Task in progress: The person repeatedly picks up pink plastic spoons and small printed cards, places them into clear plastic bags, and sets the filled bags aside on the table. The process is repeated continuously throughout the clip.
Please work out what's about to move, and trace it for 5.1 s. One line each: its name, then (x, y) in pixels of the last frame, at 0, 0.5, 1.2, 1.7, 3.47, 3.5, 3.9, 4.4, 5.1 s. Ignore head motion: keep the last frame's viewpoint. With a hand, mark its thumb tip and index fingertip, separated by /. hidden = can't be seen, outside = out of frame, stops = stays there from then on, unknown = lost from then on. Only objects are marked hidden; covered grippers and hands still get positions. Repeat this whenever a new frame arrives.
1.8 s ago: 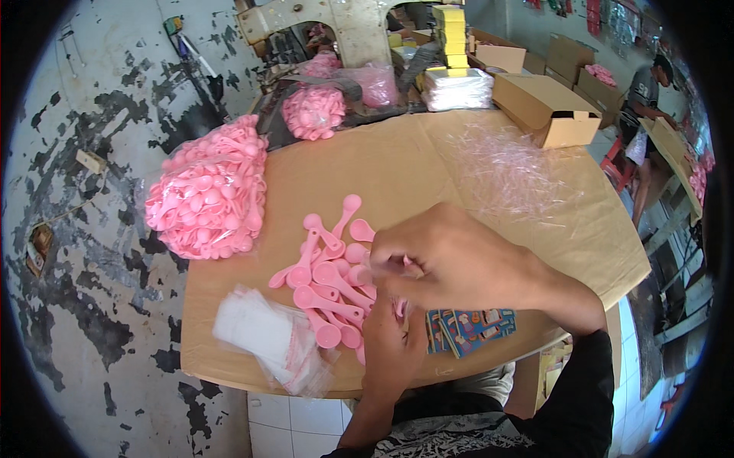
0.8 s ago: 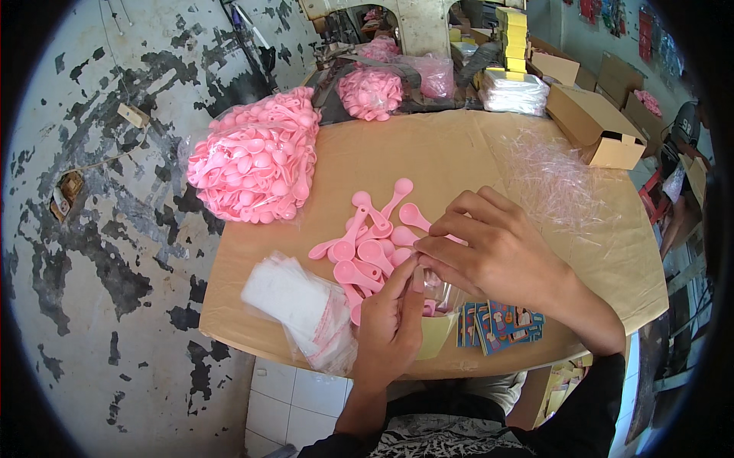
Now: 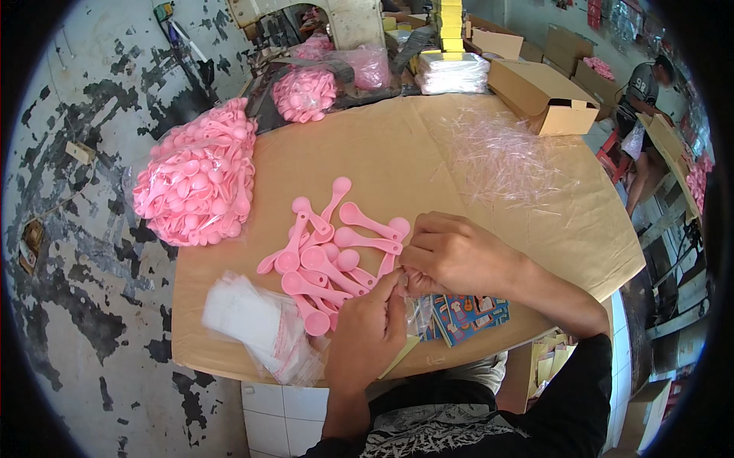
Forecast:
clear bag packed with card and pink spoon: (415, 321) (409, 325) (388, 303) (390, 290) (504, 322) (542, 321) hidden hidden hidden
left hand: (396, 290)/(396, 270) (391, 288)/(390, 265) (348, 281)/(357, 261) (352, 281)/(367, 263) (407, 325)/(389, 283) (400, 329)/(383, 287) (300, 367)/(288, 359) (287, 357)/(276, 344) (311, 331)/(331, 298)
right hand: (415, 274)/(419, 262) (411, 269)/(408, 254) (541, 238)/(538, 231) (437, 257)/(422, 243) (508, 316)/(508, 298) (551, 318)/(552, 299) (512, 294)/(506, 288) (271, 310)/(277, 297) (388, 328)/(378, 314)

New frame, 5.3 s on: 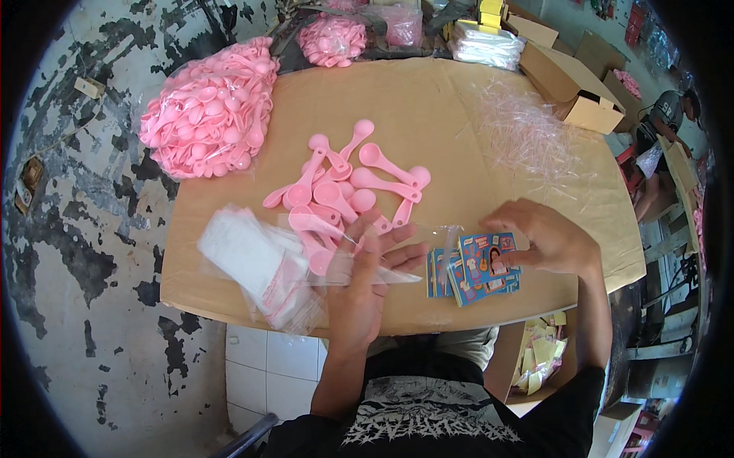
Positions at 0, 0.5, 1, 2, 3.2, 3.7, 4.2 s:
clear plastic bag: (384, 256) (378, 250) (341, 245) (409, 261) (316, 293) (292, 284) (338, 256)
blue printed card with yellow back: (490, 258) (487, 234) (466, 222) (397, 250) (254, 310) (238, 305) (303, 264)
pink plastic spoon: (385, 165) (385, 165) (385, 165) (385, 165) (385, 165) (386, 146) (373, 255)
left hand: (366, 240)/(380, 214) (385, 242)/(379, 223) (370, 237)/(365, 218) (430, 259)/(412, 224) (336, 317)/(283, 281) (295, 295)/(247, 267) (332, 274)/(319, 210)
right hand: (488, 257)/(485, 232) (490, 235)/(492, 233) (476, 228)/(473, 225) (440, 267)/(429, 255) (411, 266)/(403, 273) (399, 159)/(399, 154) (432, 241)/(420, 228)

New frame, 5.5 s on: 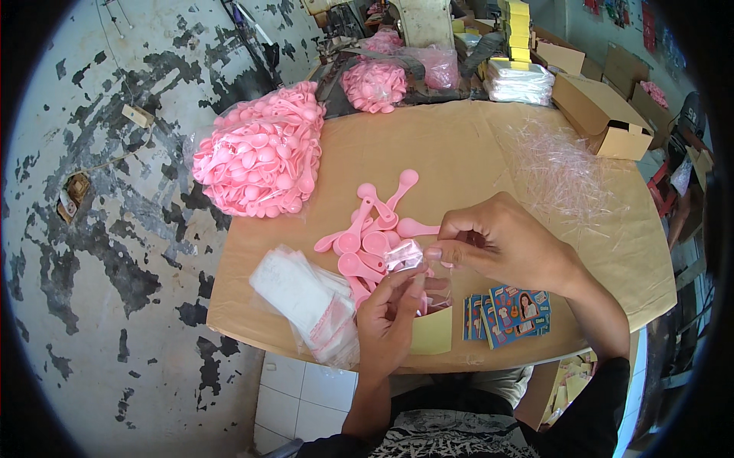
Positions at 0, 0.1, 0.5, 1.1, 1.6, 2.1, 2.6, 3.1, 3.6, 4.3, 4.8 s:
clear plastic bag: (427, 303) (428, 303) (429, 301) (446, 330) (427, 307) (420, 300) (427, 298) (421, 308) (447, 286) (458, 301) (457, 306)
blue printed card with yellow back: (430, 332) (429, 331) (429, 332) (430, 356) (422, 336) (419, 329) (423, 332) (420, 339) (450, 306) (460, 311) (456, 315)
pink plastic spoon: (422, 305) (422, 305) (421, 304) (421, 303) (421, 301) (411, 300) (417, 304) (411, 311) (436, 283) (445, 280) (457, 283)
left hand: (415, 284)/(419, 261) (411, 281)/(419, 260) (403, 272)/(414, 251) (436, 287)/(440, 273) (402, 277)/(411, 258) (394, 271)/(412, 252) (393, 264)/(414, 244) (392, 254)/(418, 247) (410, 263)/(425, 250) (427, 277)/(439, 260) (428, 283)/(448, 279)
right hand: (445, 257)/(447, 252) (442, 249)/(441, 241) (439, 254)/(432, 237) (452, 277)/(459, 261) (565, 203)/(562, 196) (549, 220)/(531, 206) (553, 223)/(540, 208) (547, 205)/(538, 184) (452, 272)/(443, 261) (482, 268)/(461, 261) (498, 285)/(479, 292)

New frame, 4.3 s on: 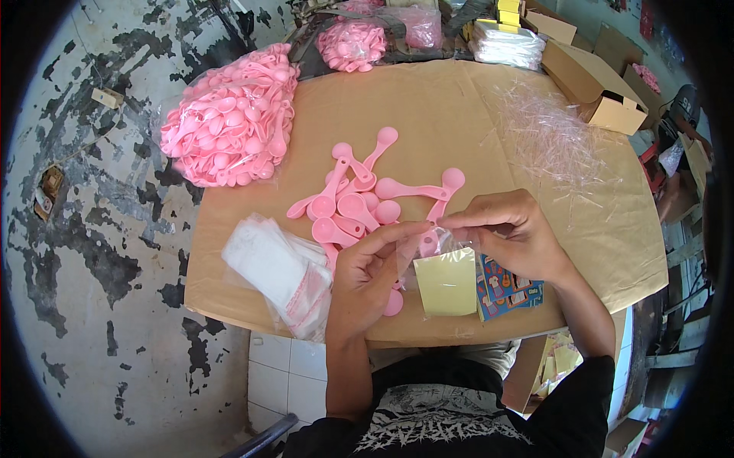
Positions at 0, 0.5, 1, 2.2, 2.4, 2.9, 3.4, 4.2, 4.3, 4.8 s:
pink plastic spoon: (429, 247) (442, 251) (443, 244) hidden hidden hidden hidden hidden hidden hidden
clear plastic bag: hidden hidden hidden hidden hidden (343, 293) (365, 280) (380, 268) (383, 246) (436, 265)
blue printed card with yellow back: (513, 286) (513, 286) (513, 286) hidden hidden hidden (522, 272) (478, 242) (476, 247) (427, 256)
left hand: (408, 245)/(421, 225) (410, 251)/(432, 247) (449, 270)/(432, 242) (302, 328)/(303, 313) (303, 307)/(296, 288) (348, 290)/(360, 253) (401, 261)/(397, 240) (430, 251)/(428, 230) (430, 248)/(429, 227) (457, 261)/(445, 227)
right hand: (469, 234)/(447, 227) (488, 253)/(467, 261) (470, 258)/(467, 244) (305, 260)/(320, 249) (312, 251)/(329, 246) (401, 292)/(396, 279) (518, 267)/(519, 252) (490, 230)/(491, 222) (484, 236)/(484, 227) (471, 263)/(461, 254)

